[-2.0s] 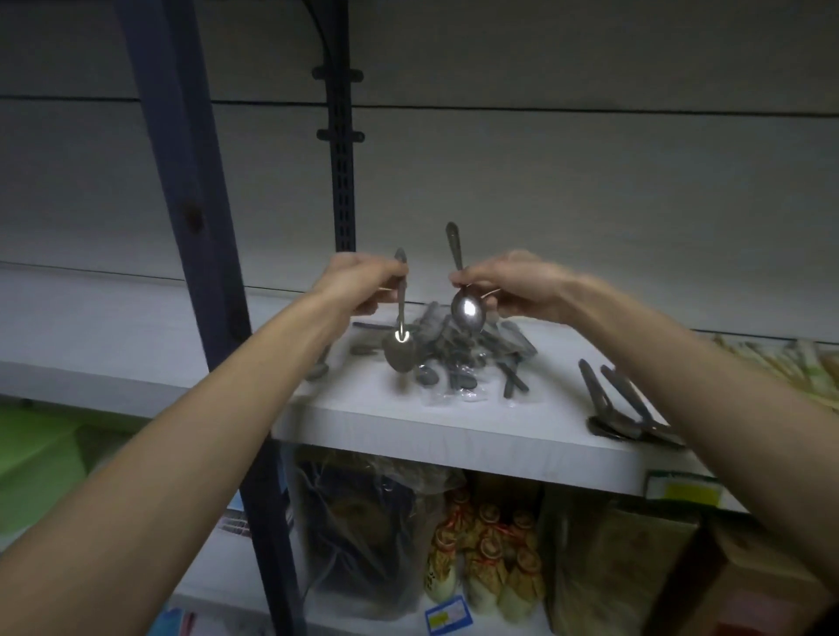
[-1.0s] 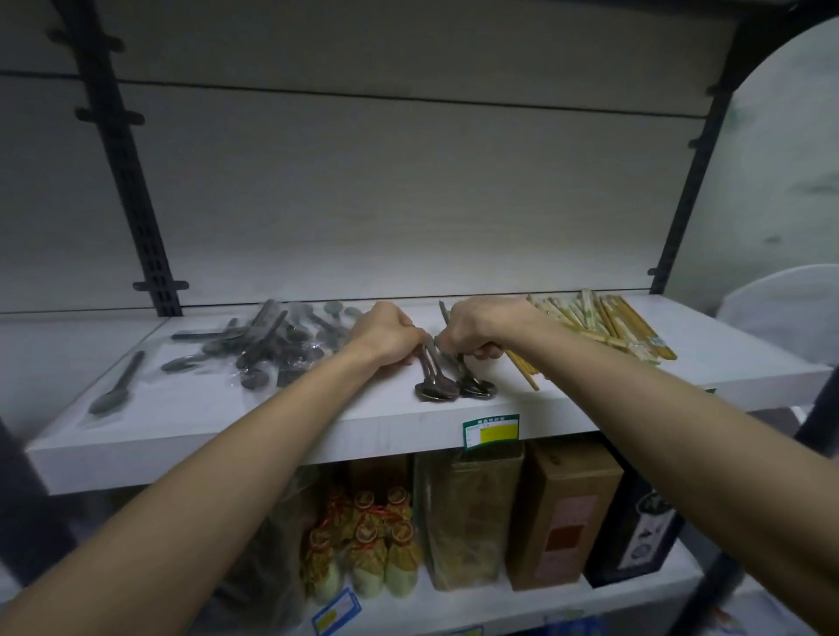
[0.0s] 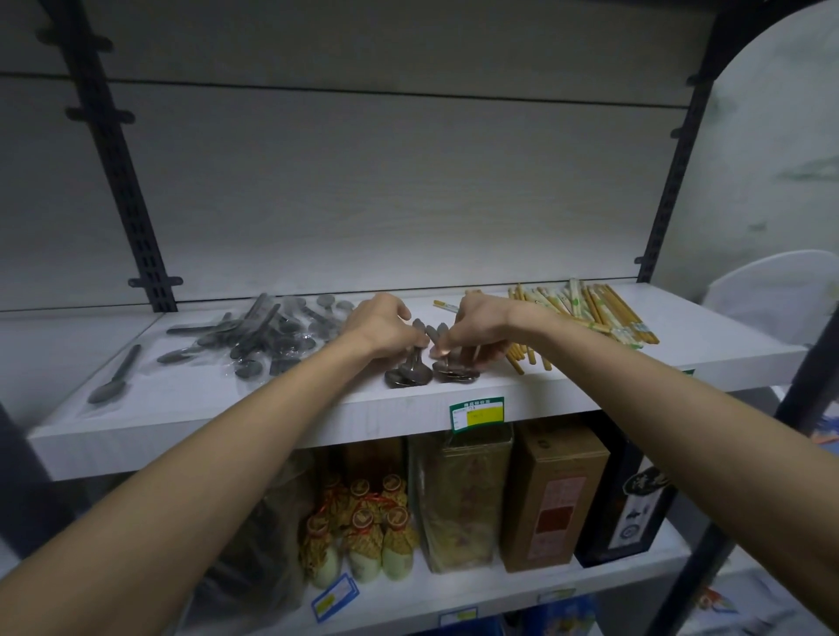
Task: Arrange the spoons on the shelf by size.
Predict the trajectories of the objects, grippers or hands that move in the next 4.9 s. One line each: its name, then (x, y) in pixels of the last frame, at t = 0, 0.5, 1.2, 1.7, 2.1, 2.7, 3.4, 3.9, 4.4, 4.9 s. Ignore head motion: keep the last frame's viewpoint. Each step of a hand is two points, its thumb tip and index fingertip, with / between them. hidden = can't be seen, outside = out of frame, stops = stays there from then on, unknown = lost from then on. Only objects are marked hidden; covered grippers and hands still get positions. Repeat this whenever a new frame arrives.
bunch of plastic-wrapped spoons: (269, 333) (269, 333) (269, 333) (269, 333) (269, 333) (269, 333) (284, 335) (266, 328) (249, 339) (238, 328)
left hand: (439, 343)/(414, 323) (425, 352)/(414, 352) (392, 367)/(387, 373) (394, 353)/(396, 370) (410, 362)/(403, 370) (397, 359)/(394, 372) (285, 327)/(244, 334) (214, 309)/(199, 300) (208, 349)/(191, 330) (191, 320)/(197, 316)
right hand: (435, 352)/(456, 352) (434, 358)/(456, 350) (419, 361)/(446, 363) (420, 365)/(439, 356) (419, 373)/(437, 355) (420, 365)/(442, 355) (294, 319)/(335, 317) (300, 294)/(331, 297) (245, 331)/(275, 323) (285, 302)/(298, 311)

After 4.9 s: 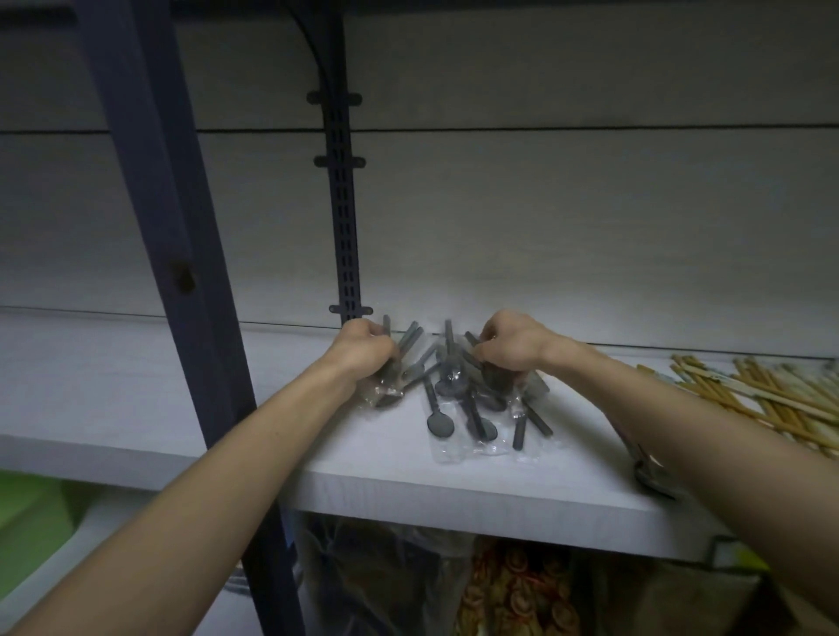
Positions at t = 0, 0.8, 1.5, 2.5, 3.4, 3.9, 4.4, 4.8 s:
small plastic-wrapped spoon: hidden hidden (568, 370) (592, 368) (647, 439) stops
small plastic-wrapped spoon: hidden hidden hidden (524, 337) (505, 373) (512, 388) (512, 394) (514, 396)
small plastic-wrapped spoon: hidden hidden hidden hidden (538, 380) (557, 387) (579, 404) (589, 414)
bunch of plastic-wrapped spoons: (456, 387) (510, 406) (513, 409) (529, 422) stops
left hand: (389, 358)/(394, 355) (512, 361)/(467, 367) (481, 367)/(475, 333) (515, 346)/(516, 338) (503, 347)/(493, 343) (503, 379)/(504, 373) (495, 375)/(502, 375) (499, 382)/(511, 379)
right hand: (478, 351)/(488, 361) (513, 380)/(538, 391) (563, 374)/(567, 394) (581, 363)/(578, 369) (520, 349)/(540, 356) (519, 361)/(542, 370) (546, 384)/(554, 381) (531, 387)/(552, 393)

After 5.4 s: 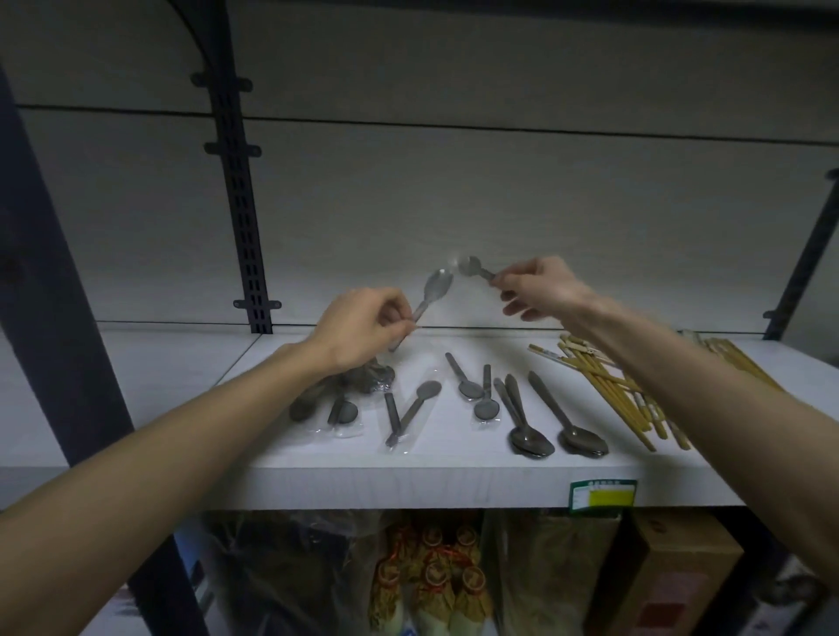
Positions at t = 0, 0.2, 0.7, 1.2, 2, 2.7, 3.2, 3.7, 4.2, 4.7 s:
small plastic-wrapped spoon: (426, 299) (411, 298) (420, 363) (431, 384) (431, 396) (428, 397) (454, 305) (451, 385) hidden hidden
small plastic-wrapped spoon: (480, 270) (471, 297) (479, 351) (440, 389) (440, 389) (440, 389) (440, 389) hidden hidden hidden
small plastic-wrapped spoon: (414, 410) (414, 410) (414, 410) (414, 410) (388, 398) (389, 307) (420, 338) (424, 388) hidden hidden
small plastic-wrapped spoon: hidden hidden hidden hidden hidden hidden hidden hidden (361, 351) (343, 350)
left hand: (415, 327)/(407, 322) (414, 307)/(398, 285) (430, 360)/(426, 353) (420, 368)/(401, 368) (407, 359)/(380, 371) (390, 301)/(383, 289) (407, 337)/(428, 325) (404, 372)/(430, 368) (368, 361)/(362, 360) (342, 379)/(337, 351)
right hand: (500, 280)/(493, 284) (496, 293)/(491, 297) (499, 325)/(512, 334) (440, 345)/(442, 314) (417, 368)/(437, 365) (419, 376)/(439, 380) (473, 277)/(477, 279) (475, 379)/(462, 377) (378, 371)/(405, 381) (363, 380)/(393, 375)

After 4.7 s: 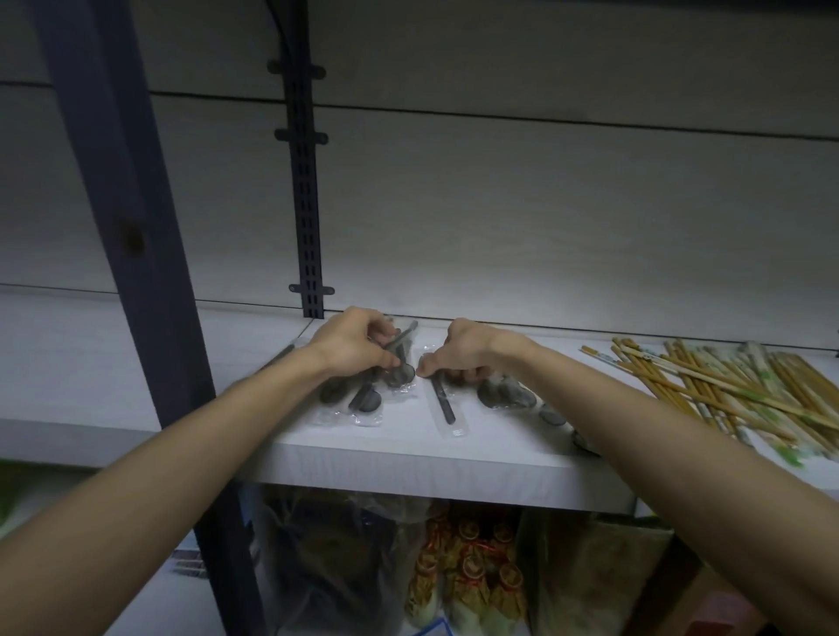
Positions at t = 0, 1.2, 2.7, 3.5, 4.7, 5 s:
small plastic-wrapped spoon: (442, 397) (510, 337) (477, 386) (477, 386) hidden hidden
small plastic-wrapped spoon: (397, 340) (454, 299) hidden hidden hidden hidden
small plastic-wrapped spoon: hidden hidden hidden (382, 340) (370, 303) (370, 312)
small plastic-wrapped spoon: hidden hidden (377, 395) (377, 395) (401, 390) (398, 388)
left hand: (395, 368)/(391, 340) (457, 288)/(463, 277) (376, 358)/(379, 358) (375, 348)/(371, 353) (353, 309)/(344, 326) (361, 316)/(352, 336)
right hand: (417, 371)/(447, 368) (524, 308)/(526, 321) (407, 322)/(421, 331) (404, 369)/(422, 368) (383, 366)/(404, 373) (375, 381)/(403, 370)

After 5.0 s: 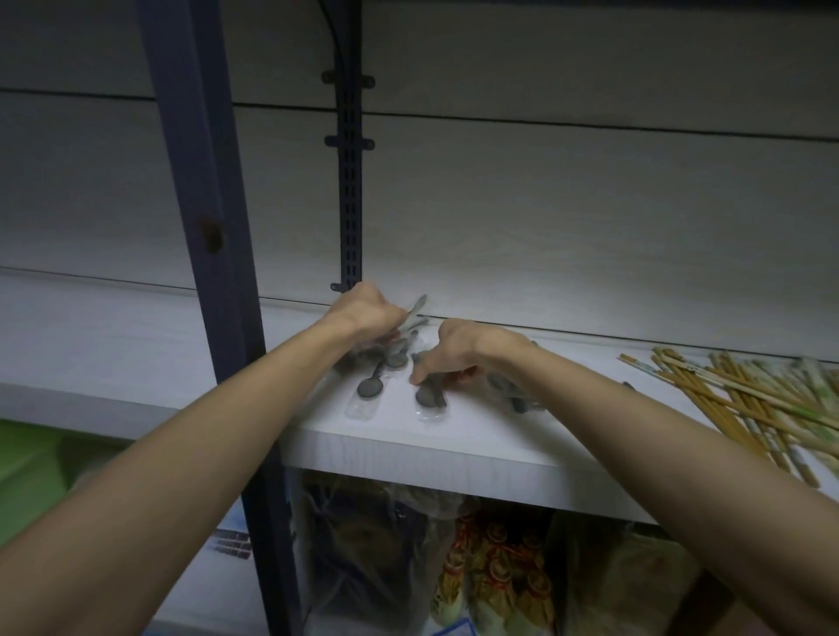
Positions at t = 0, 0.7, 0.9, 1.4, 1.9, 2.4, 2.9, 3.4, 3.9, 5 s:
small plastic-wrapped spoon: (409, 312) (463, 328) (480, 358) (467, 375) stops
small plastic-wrapped spoon: (434, 387) (530, 307) (536, 348) hidden hidden hidden hidden hidden hidden hidden
left hand: (400, 315)/(391, 334) (432, 323)/(453, 322) (469, 335)/(490, 333) (388, 335)/(372, 333) (391, 339)/(372, 337) (375, 336)/(365, 327) (374, 322)/(364, 321) (395, 344)/(369, 334) (375, 317)/(365, 311) (379, 324)/(376, 326)
right hand: (413, 379)/(440, 369) (539, 320)/(544, 312) (541, 332)/(525, 331) (422, 339)/(437, 349) (432, 351)/(444, 355) (430, 354)/(439, 353) (412, 320)/(421, 334) (396, 338)/(430, 341) (425, 325)/(431, 334) (433, 329)/(436, 336)

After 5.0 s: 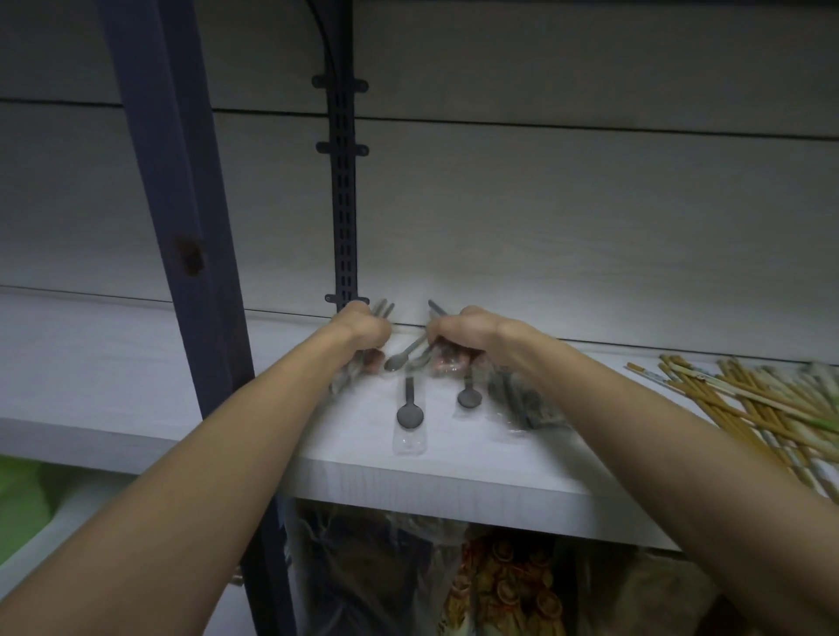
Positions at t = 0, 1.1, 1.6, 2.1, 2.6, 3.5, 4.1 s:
bunch of plastic-wrapped spoons: (522, 401) (522, 401) (522, 401) (522, 401) (522, 401) (482, 405) (479, 348)
left hand: (376, 338)/(374, 339) (333, 351)/(329, 339) (353, 338)/(349, 325) (445, 335)/(415, 347) (466, 345)/(425, 353) (486, 342)/(478, 361) (469, 296)/(476, 304)
right hand: (433, 342)/(436, 350) (396, 389)/(420, 384) (426, 359)/(428, 367) (507, 322)/(534, 331) (509, 354)/(553, 365) (457, 372)/(462, 374) (456, 335)/(454, 321)

